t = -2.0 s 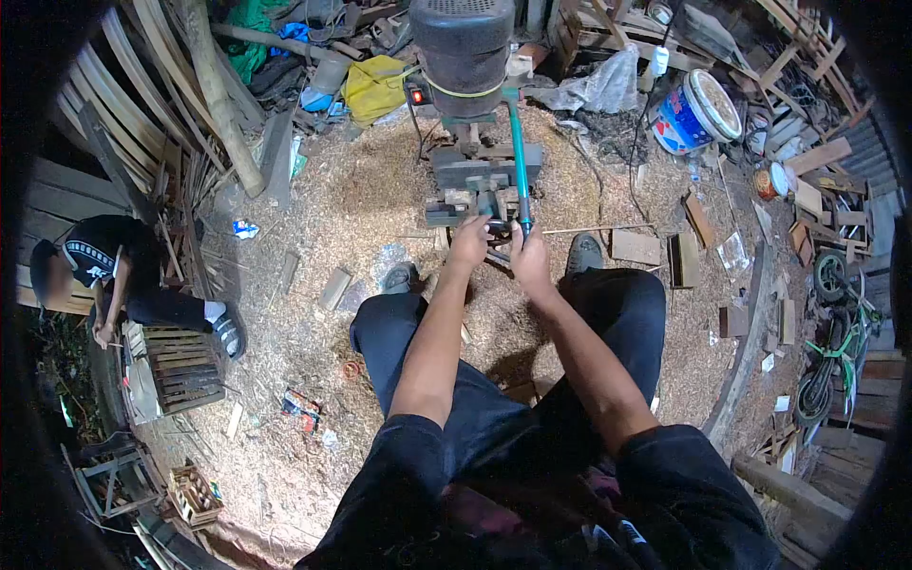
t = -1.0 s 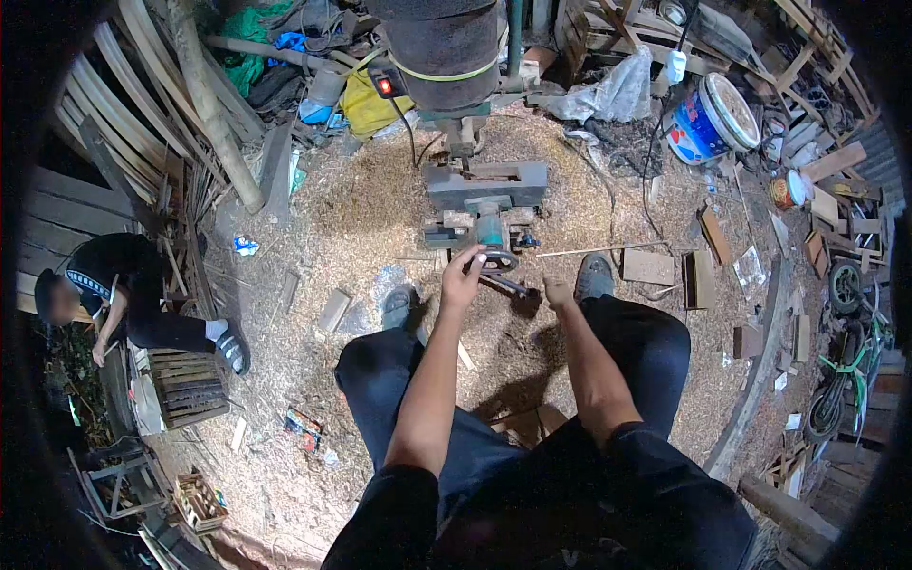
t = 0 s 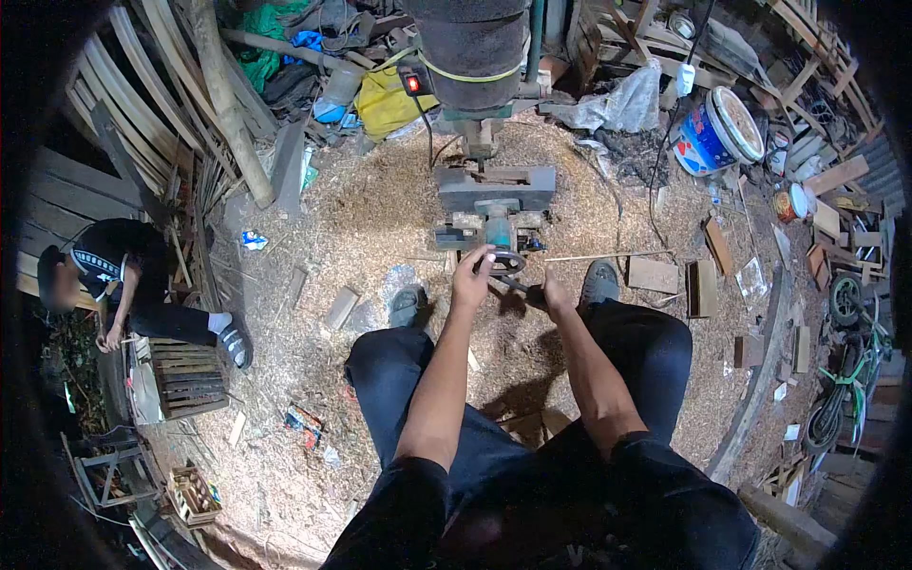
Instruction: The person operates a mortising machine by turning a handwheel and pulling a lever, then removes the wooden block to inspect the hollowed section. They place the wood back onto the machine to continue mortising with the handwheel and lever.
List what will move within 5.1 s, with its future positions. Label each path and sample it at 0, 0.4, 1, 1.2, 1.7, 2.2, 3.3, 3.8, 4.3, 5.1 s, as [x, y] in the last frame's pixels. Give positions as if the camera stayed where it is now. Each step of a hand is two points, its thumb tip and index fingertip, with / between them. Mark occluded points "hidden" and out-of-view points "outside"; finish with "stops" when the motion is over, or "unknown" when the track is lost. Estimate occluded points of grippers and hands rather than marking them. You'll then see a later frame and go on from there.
long green feed lever: [536, 40] [536, 40] [550, 11] [579, 60] [550, 177] [541, 189] [533, 183] [547, 125] [536, 36] [536, 36]
left hand: [491, 257]/[490, 247] [467, 108]/[426, 74] [486, 13]/outside [478, 63]/[448, 15] [477, 258]/[473, 235] [493, 265]/[487, 245] [494, 257]/[488, 250] [489, 257]/[490, 246] stops
right hand: [549, 264]/[535, 290] [565, 79]/[564, 90] outside outside/[573, 29] [541, 217]/[555, 220] [536, 245]/[552, 246] [532, 256]/[538, 260] [573, 148]/[566, 148] [565, 197]/[569, 213] [542, 266]/[527, 286]

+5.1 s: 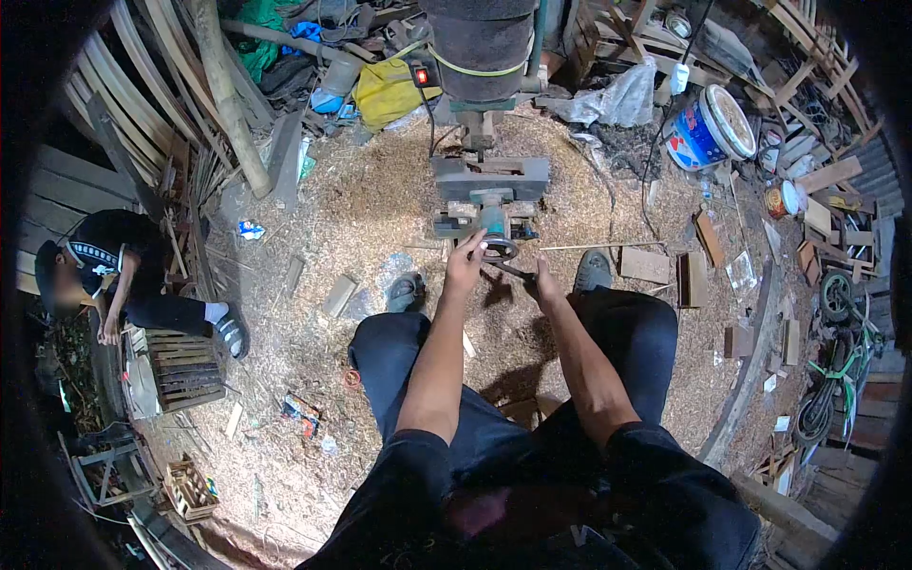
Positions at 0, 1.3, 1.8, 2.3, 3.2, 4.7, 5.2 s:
long green feed lever: [537, 37] [548, 15] [553, 150] [543, 155] [536, 178] [545, 46] [543, 44]
left hand: [483, 245]/[484, 229] outside [471, 167]/[465, 143] [483, 241]/[477, 224] [487, 245]/[484, 236] [483, 244]/[479, 235] [480, 242]/[480, 229]
right hand: [538, 254]/[523, 273] outside [586, 205]/[560, 216] [540, 223]/[557, 226] [534, 246]/[545, 239] [588, 29]/[583, 31] [527, 257]/[519, 271]

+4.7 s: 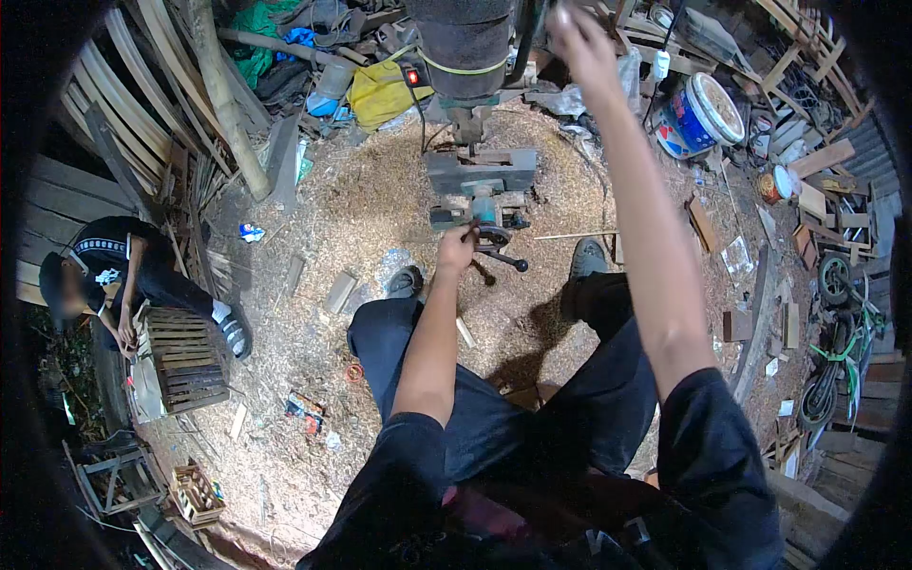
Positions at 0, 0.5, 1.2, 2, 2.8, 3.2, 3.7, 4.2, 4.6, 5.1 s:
long green feed lever: [527, 40] [526, 39] [526, 39] hidden [531, 136] [530, 159] [526, 166] [524, 172] [533, 136] [521, 36]
right hand: [560, 20]/[558, 22] [521, 244]/[514, 259] [510, 240]/[498, 256] unknown

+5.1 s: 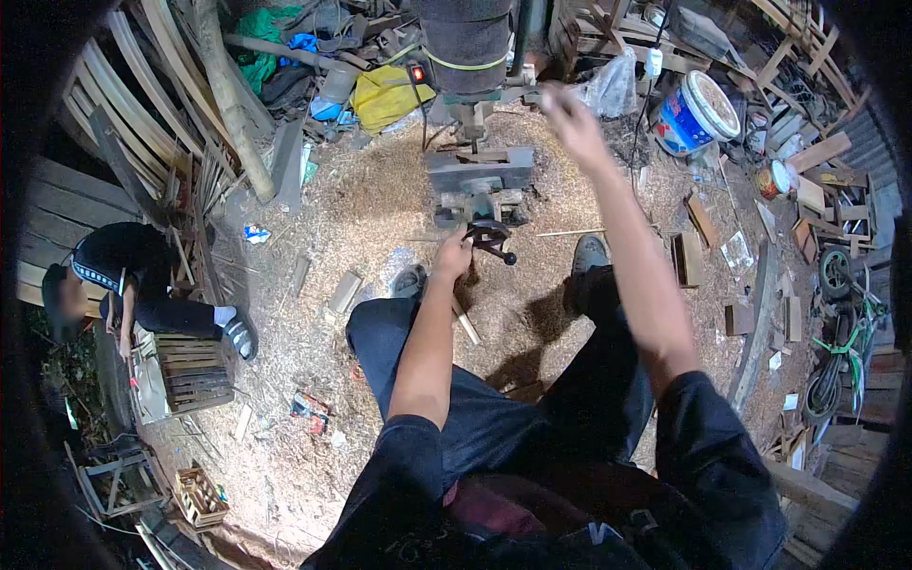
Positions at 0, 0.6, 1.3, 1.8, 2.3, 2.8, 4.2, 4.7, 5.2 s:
long green feed lever: [520, 36] [520, 36] [520, 36] [520, 36] [527, 70] [534, 119] [526, 167] [525, 161] [525, 37]
left hand: [467, 239]/[463, 223] [459, 245]/[461, 219] [455, 238]/[460, 220] [468, 9]/outside unknown
right hand: [546, 99]/[551, 93] [518, 235]/[510, 248] [526, 221]/[518, 237] outside unknown

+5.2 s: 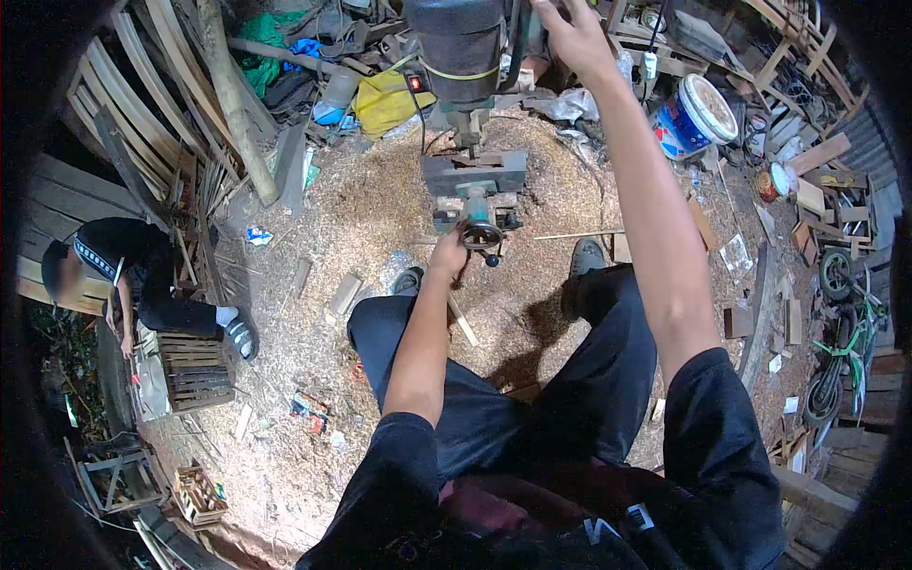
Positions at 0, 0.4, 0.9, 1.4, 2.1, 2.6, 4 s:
long green feed lever: [519, 43] [513, 45] [513, 45] [513, 45] [513, 45] [513, 45] outside
black metal handwheel: [480, 237] [478, 235] [475, 234] [473, 235] [475, 236] [470, 235] [468, 200]
metal lever with black ball knob: [489, 256] [489, 256] [469, 253] [463, 237] stops
left hand: [464, 240]/[463, 221] [453, 244]/[456, 226] [448, 241]/[457, 224] [449, 241]/[455, 225] [469, 264]/[448, 224] [462, 246]/[450, 227] [469, 14]/outside
right hand: outside [520, 231]/[528, 245] [483, 239]/[476, 252] [483, 241]/[475, 251] [500, 250]/[499, 258] [502, 224]/[505, 232] outside

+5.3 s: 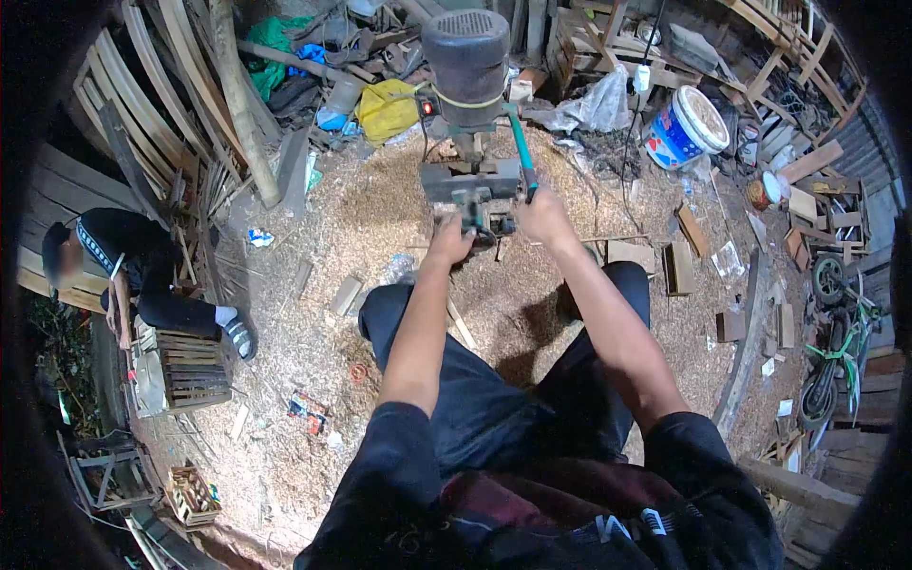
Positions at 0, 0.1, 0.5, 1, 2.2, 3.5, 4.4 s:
long green feed lever: [523, 150] [522, 150] [519, 163] [517, 166] [529, 92] [513, 52] [521, 41]
metal lever with black ball knob: [469, 233] [469, 233] [469, 233] hidden [462, 257] [445, 245] [445, 245]
left hand: [470, 231]/[462, 213] [474, 231]/[468, 215] [475, 232]/[473, 226] [475, 232]/[474, 226] [461, 266]/[456, 263] [444, 155]/[428, 140] [480, 34]/[453, 4]
right hand: [520, 193]/[535, 192] [520, 201]/[536, 199] [519, 215]/[532, 216] [517, 225]/[529, 221] [532, 79]/[535, 80] [520, 103]/[524, 102] outside

